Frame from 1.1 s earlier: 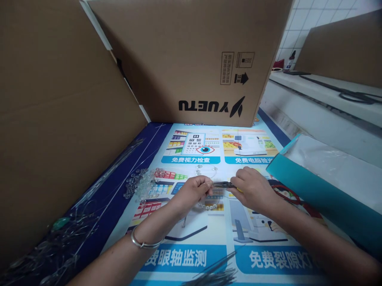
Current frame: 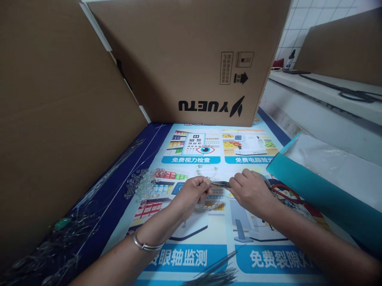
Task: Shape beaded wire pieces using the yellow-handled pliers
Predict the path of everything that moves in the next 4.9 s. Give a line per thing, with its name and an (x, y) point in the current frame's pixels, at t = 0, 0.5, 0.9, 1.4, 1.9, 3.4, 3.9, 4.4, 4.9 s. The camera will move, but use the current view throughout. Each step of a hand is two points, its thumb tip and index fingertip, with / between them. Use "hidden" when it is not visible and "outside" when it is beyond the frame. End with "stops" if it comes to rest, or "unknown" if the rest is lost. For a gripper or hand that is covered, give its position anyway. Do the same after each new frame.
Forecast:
yellow-handled pliers: (228, 185) (229, 185) (230, 186) (229, 186) (230, 185) (203, 189) (212, 186) (217, 183) (222, 184)
wire loop with clear beads: (208, 199) (207, 200) (207, 200) (206, 202) (204, 200) (182, 178) (187, 177) (193, 181) (196, 190)
left hand: (213, 180)/(210, 189) (213, 181)/(210, 189) (213, 181)/(212, 188) (215, 183)/(212, 192) (213, 182)/(212, 188) (184, 159)/(185, 160) (187, 162)/(187, 164) (193, 171)/(192, 174) (199, 185)/(200, 187)
right hand: (233, 187)/(235, 187) (232, 187)/(236, 186) (229, 189)/(234, 188) (231, 190)/(237, 188) (229, 189)/(234, 187) (211, 190)/(210, 192) (212, 191)/(219, 188) (217, 186)/(223, 186) (220, 186)/(227, 186)

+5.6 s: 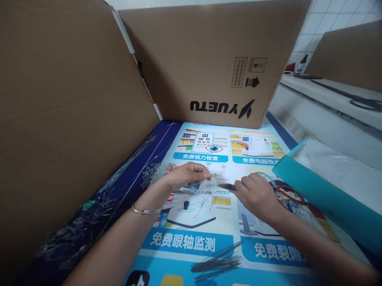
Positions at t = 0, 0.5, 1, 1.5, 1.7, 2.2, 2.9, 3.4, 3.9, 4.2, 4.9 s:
yellow-handled pliers: (232, 188) (239, 187) (241, 190) (247, 183) (240, 178) (235, 180) (236, 181) (239, 181) (240, 179) (239, 181) (241, 177)
wire loop with clear beads: (206, 187) (212, 186) (212, 186) (218, 187) (220, 192) (220, 193) (221, 196) (221, 195) (221, 194) (221, 195) (222, 191)
left hand: (210, 176)/(211, 181) (211, 169)/(211, 175) (211, 167)/(212, 174) (214, 166)/(216, 173) (218, 169)/(220, 175) (217, 170)/(220, 176) (219, 173)/(220, 178) (219, 174)/(220, 180) (221, 174)/(223, 182) (220, 174)/(221, 180) (222, 177)/(222, 183)
right hand: (236, 191)/(238, 189) (241, 190)/(244, 189) (242, 193)/(246, 192) (246, 186)/(249, 185) (243, 182)/(246, 179) (239, 182)/(242, 180) (236, 185)/(242, 185) (237, 184)/(243, 184) (238, 183)/(243, 183) (238, 185)/(242, 184) (239, 180)/(243, 182)

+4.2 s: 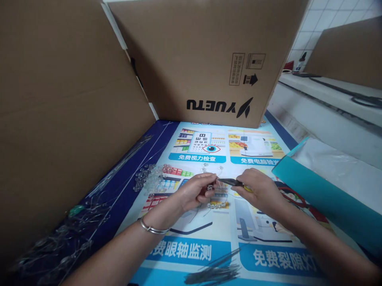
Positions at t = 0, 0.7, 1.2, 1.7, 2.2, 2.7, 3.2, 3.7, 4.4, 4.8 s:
yellow-handled pliers: (237, 184) (239, 179) (240, 180) (240, 184) (240, 182) (240, 182) (248, 177) (248, 180) (238, 190) (237, 190)
wire loop with clear beads: (217, 199) (218, 194) (219, 194) (219, 197) (219, 195) (218, 193) (217, 191) (217, 191) (218, 194) (219, 195)
right hand: (235, 188)/(240, 187) (237, 182)/(241, 185) (239, 184)/(241, 184) (238, 191)/(240, 186) (239, 186)/(243, 187) (239, 185)/(244, 188) (245, 182)/(248, 183) (246, 185)/(249, 186) (236, 194)/(240, 192) (236, 193)/(242, 193)

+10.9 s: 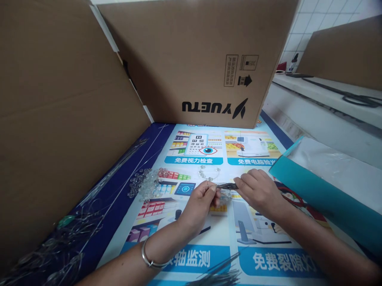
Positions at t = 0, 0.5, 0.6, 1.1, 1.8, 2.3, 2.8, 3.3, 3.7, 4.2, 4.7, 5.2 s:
yellow-handled pliers: (233, 187) (234, 186) (235, 185) (235, 186) (240, 181) (237, 187) (234, 186) (235, 188) (234, 192) (243, 184) (237, 185) (234, 188)
wire loop with clear beads: (223, 195) (222, 195) (222, 194) (222, 194) (221, 195) (227, 211) (223, 211) (217, 196) (217, 197) (227, 208) stops
left hand: (216, 185)/(219, 194) (217, 183)/(218, 190) (216, 184)/(219, 189) (216, 185)/(219, 190) (213, 181)/(215, 187) (226, 195)/(228, 203) (226, 196)/(223, 199) (212, 178)/(211, 183) (212, 179)/(210, 183) (222, 191)/(221, 194) (219, 189)/(219, 193) (225, 193)/(222, 194)
right hand: (241, 188)/(235, 182) (234, 190)/(233, 185) (234, 190)/(233, 185) (235, 190)/(233, 185) (235, 190)/(235, 179) (232, 192)/(233, 194) (230, 192)/(234, 196) (228, 199)/(230, 188) (226, 208)/(229, 189) (231, 199)/(235, 182) (232, 194)/(233, 192) (230, 197)/(229, 195)

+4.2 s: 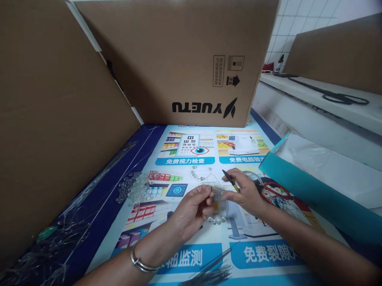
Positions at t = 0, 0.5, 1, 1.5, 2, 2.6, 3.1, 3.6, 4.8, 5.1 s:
yellow-handled pliers: (232, 181) (226, 182) (224, 185) (226, 177) (225, 184) (224, 185) (221, 184) (221, 184) (229, 190) (228, 191)
wire loop with clear beads: (217, 205) (217, 204) (217, 207) (219, 214) (219, 218) (221, 211) (221, 210) (219, 213) (213, 202) (212, 202)
left hand: (212, 189)/(211, 193) (209, 187)/(209, 191) (214, 191)/(213, 192) (220, 200)/(219, 199) (221, 202)/(218, 202) (215, 196)/(215, 198) (218, 198)/(213, 201) (219, 199)/(221, 201) (209, 187)/(210, 188) (210, 188)/(210, 188)
right hand: (221, 197)/(224, 179) (222, 192)/(223, 190) (220, 195)/(219, 193) (224, 184)/(226, 190) (223, 195)/(222, 195) (221, 194)/(223, 195) (219, 194)/(220, 195) (217, 193)/(219, 195) (229, 194)/(236, 192) (230, 195)/(236, 194)

